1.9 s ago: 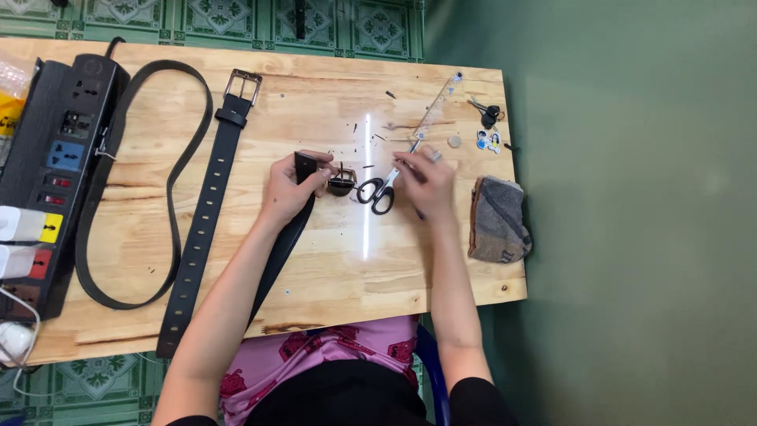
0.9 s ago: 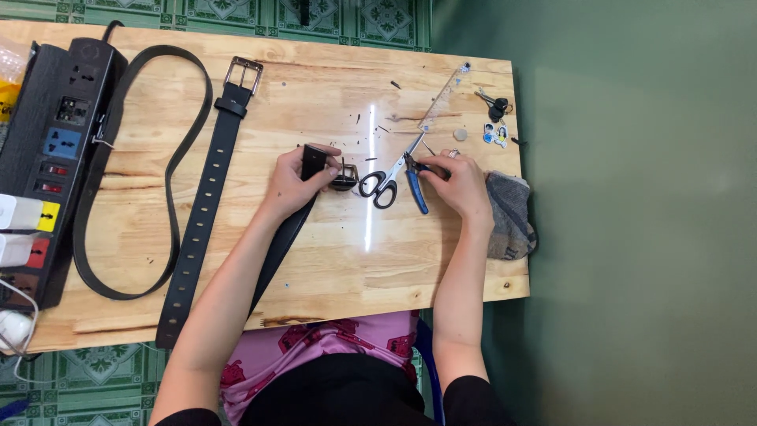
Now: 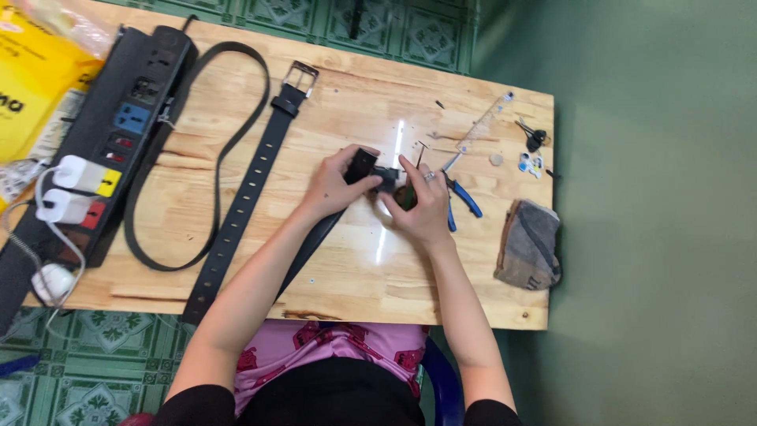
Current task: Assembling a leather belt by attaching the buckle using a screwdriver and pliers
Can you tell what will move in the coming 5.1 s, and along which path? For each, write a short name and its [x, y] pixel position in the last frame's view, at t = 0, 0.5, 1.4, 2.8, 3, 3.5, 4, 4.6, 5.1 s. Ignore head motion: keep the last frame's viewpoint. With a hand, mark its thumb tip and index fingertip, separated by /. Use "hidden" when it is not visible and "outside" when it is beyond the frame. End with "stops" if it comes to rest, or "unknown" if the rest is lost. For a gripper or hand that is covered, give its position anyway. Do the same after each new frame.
black belt strap without buckle: [319, 232] [322, 232] [306, 236] [306, 236] [306, 236] [306, 236] [306, 236] [306, 236] [336, 228]
loose metal belt buckle: [386, 180] [393, 182] [390, 185] [388, 186] [389, 186] [387, 187] [387, 185] [414, 160] [421, 158]
black leather buckle tab: [384, 179] [384, 184] [380, 183] [379, 184] [380, 184] [378, 185] [377, 184] [401, 171] [413, 167]
green-handled screwdriver: [413, 180] [410, 181] [407, 182] [407, 186] [406, 186] [406, 185] [406, 185] [425, 182] [435, 176]
left hand: [377, 182]/[376, 151] [377, 177]/[361, 122] outside [415, 384]/[424, 399] [387, 387]/[400, 407] outside/[417, 414] outside/[421, 421] [398, 120]/[391, 125] [355, 197]/[353, 174]
right hand: [378, 192]/[397, 157] [394, 187]/[396, 178] [397, 188]/[396, 175] [394, 189]/[392, 178] [394, 188]/[392, 177] [393, 188]/[391, 178] [396, 188]/[392, 177] [411, 180]/[411, 177] [420, 174]/[419, 172]

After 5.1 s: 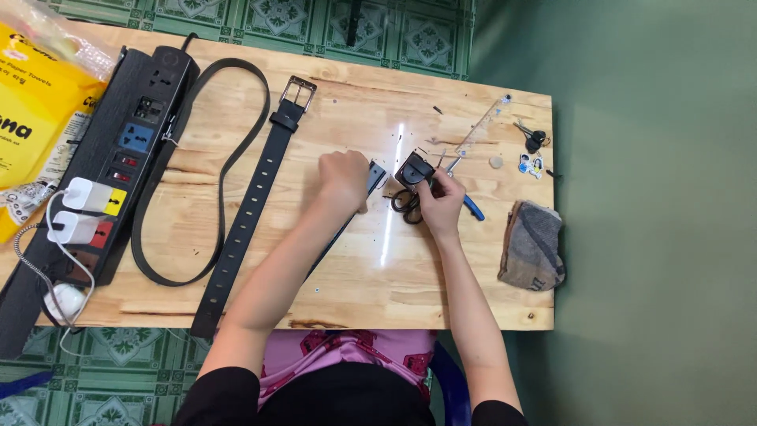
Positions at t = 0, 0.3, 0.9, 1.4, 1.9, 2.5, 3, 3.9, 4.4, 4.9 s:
black belt strap without buckle: [338, 234] [329, 219] [300, 170] [286, 181] stops
loose metal belt buckle: [420, 162] [421, 162] [395, 186] [376, 198] [376, 198] [394, 200] [394, 200] [388, 200] [384, 200] [375, 186]
black leather buckle tab: [413, 172] [414, 171] [401, 177] [382, 184] [368, 179] [388, 172] [386, 174] [382, 182] [379, 180] [373, 159]
small black belt keeper loop: hidden hidden hidden hidden hidden [363, 162] [371, 177] hidden hidden hidden
green-handled screwdriver: [435, 180] [437, 180] [422, 185] [403, 194] [391, 198] [411, 185] [408, 185] [403, 191] stops
left hand: [356, 203]/[353, 180] [353, 180]/[355, 171] [343, 154]/[334, 159] [356, 164]/[322, 178] [366, 180]/[369, 179] [354, 158]/[357, 150] [363, 169]/[366, 168] [371, 196]/[373, 179] [378, 192]/[379, 185] [366, 176]/[372, 167]
right hand: [419, 178]/[419, 177] [421, 178]/[418, 178] [407, 184]/[406, 186] [386, 192]/[392, 203] [368, 206]/[387, 215] [402, 184]/[409, 208] [400, 184]/[407, 208] [387, 199]/[401, 206] [374, 205]/[389, 205] [384, 195]/[382, 188]

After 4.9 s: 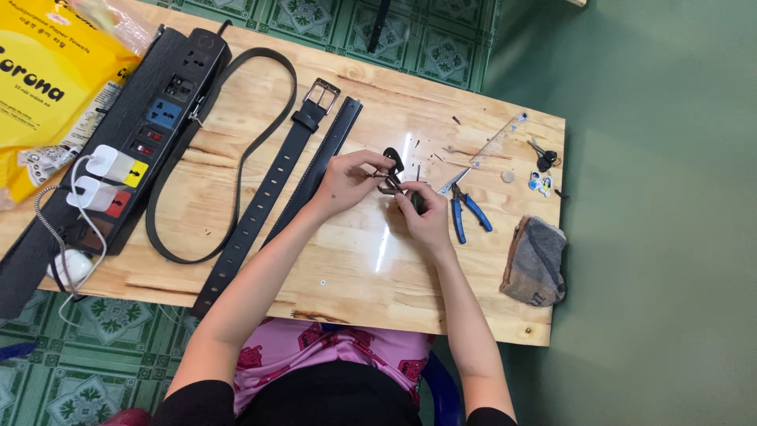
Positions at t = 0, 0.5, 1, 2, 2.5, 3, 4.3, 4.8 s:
loose metal belt buckle: [392, 186] [435, 178] [446, 172] [430, 172] [422, 178] [420, 177] [403, 182] [403, 183]
black leather buckle tab: [393, 160] [419, 178] [419, 175] [402, 168] [402, 178] [398, 173] [395, 170] [398, 182]
green-handled screwdriver: [418, 195] [447, 202] [454, 203] [443, 204] [434, 206] [435, 204] [422, 205] [422, 207]
left hand: [384, 175]/[392, 166] [381, 181]/[396, 164] [415, 198]/[424, 173] [393, 180]/[393, 161] [389, 186]/[395, 169] [388, 174]/[391, 163] [385, 181]/[390, 144] [392, 185]/[396, 159]
right hand: [398, 196]/[398, 189] [452, 180]/[447, 179] [465, 177]/[455, 177] [447, 176]/[440, 174] [436, 180]/[430, 178] [436, 178]/[429, 177] [417, 185]/[407, 179] [418, 183]/[410, 176]

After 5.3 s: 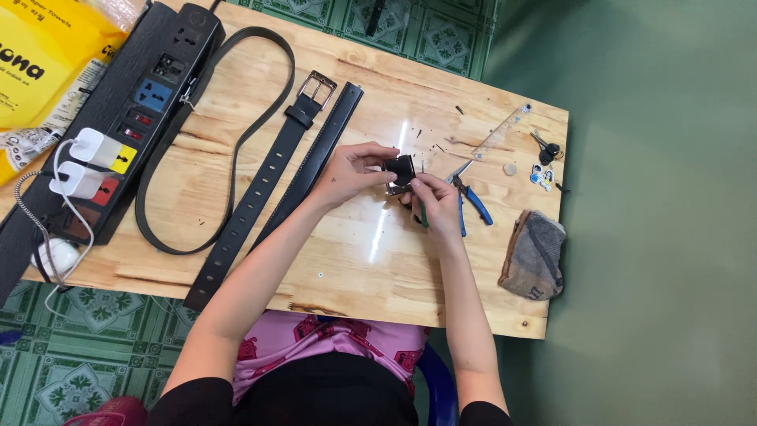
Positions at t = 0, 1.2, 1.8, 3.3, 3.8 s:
loose metal belt buckle: [401, 180] [400, 177] [397, 178] [378, 185] [378, 188]
black leather buckle tab: [400, 169] [396, 158] [397, 150] [392, 162] [395, 165]
green-handled screwdriver: [423, 204] [423, 203] [416, 200] [419, 186] [417, 188]
left hand: [395, 180]/[396, 151] [396, 188]/[401, 145] [394, 161]/[397, 152] [389, 170]/[393, 155] [391, 174]/[398, 161]
right hand: [415, 180]/[409, 176] [412, 184]/[408, 177] [399, 185]/[397, 185] [415, 183]/[409, 163] [406, 183]/[403, 171]

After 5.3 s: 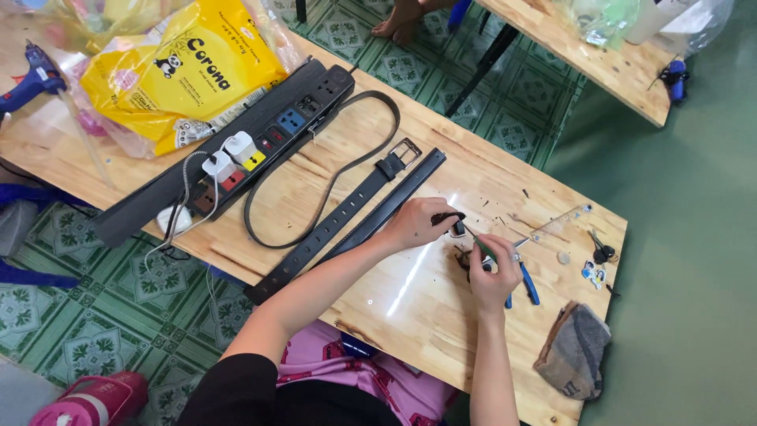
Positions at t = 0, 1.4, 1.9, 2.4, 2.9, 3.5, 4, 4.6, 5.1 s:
loose metal belt buckle: [454, 230] [459, 235] [446, 235] [452, 229] [441, 228] stops
black leather buckle tab: [450, 218] [455, 219] [458, 216] [469, 225] [457, 206] [452, 201] stops
green-handled screwdriver: [478, 241] [479, 240] [478, 251] [495, 252] [473, 247] [487, 235] [478, 223] stops
left hand: [456, 218]/[458, 216] [459, 221]/[465, 212] [459, 220]/[470, 210] [454, 217]/[464, 211] [456, 208]/[457, 207] [447, 202]/[452, 199] stops
right hand: [478, 240]/[479, 236] [475, 235]/[477, 235] [469, 240]/[476, 238] [494, 251]/[499, 246] [465, 246]/[468, 241] [479, 237]/[485, 232] [527, 257]/[521, 244] [521, 267]/[524, 256] [523, 261]/[523, 260]

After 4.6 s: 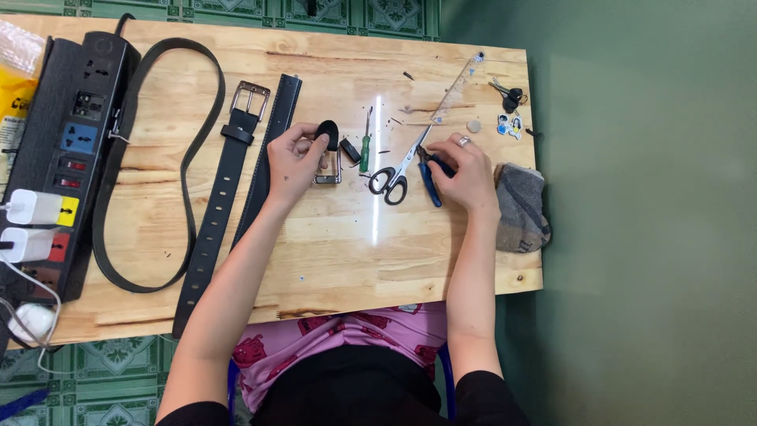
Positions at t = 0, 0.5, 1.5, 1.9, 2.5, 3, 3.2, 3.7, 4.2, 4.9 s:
loose metal belt buckle: [328, 169] [329, 169] [325, 162] [316, 159] [326, 169] [341, 191] [349, 187] [349, 193] [350, 191] [360, 181]
black leather buckle tab: [328, 134] [329, 135] [322, 132] [311, 128] [325, 139] [347, 158] [354, 163] [357, 165] [358, 164] [356, 158]
left hand: [322, 139]/[325, 132] [326, 140]/[327, 134] [318, 135]/[315, 115] [308, 136]/[304, 112] [324, 139]/[329, 134] [348, 159]/[350, 151] [353, 167]/[357, 156] [358, 174]/[361, 163] [361, 174]/[362, 165] [361, 184]/[360, 164]
right hand: [429, 164]/[427, 152] [429, 156]/[428, 156] [440, 171]/[436, 168] [433, 174]/[432, 170] [431, 171]/[432, 168] [364, 173]/[367, 170] [364, 171]/[366, 169] [363, 171]/[364, 170] [364, 169]/[371, 162] [376, 175]/[377, 176]

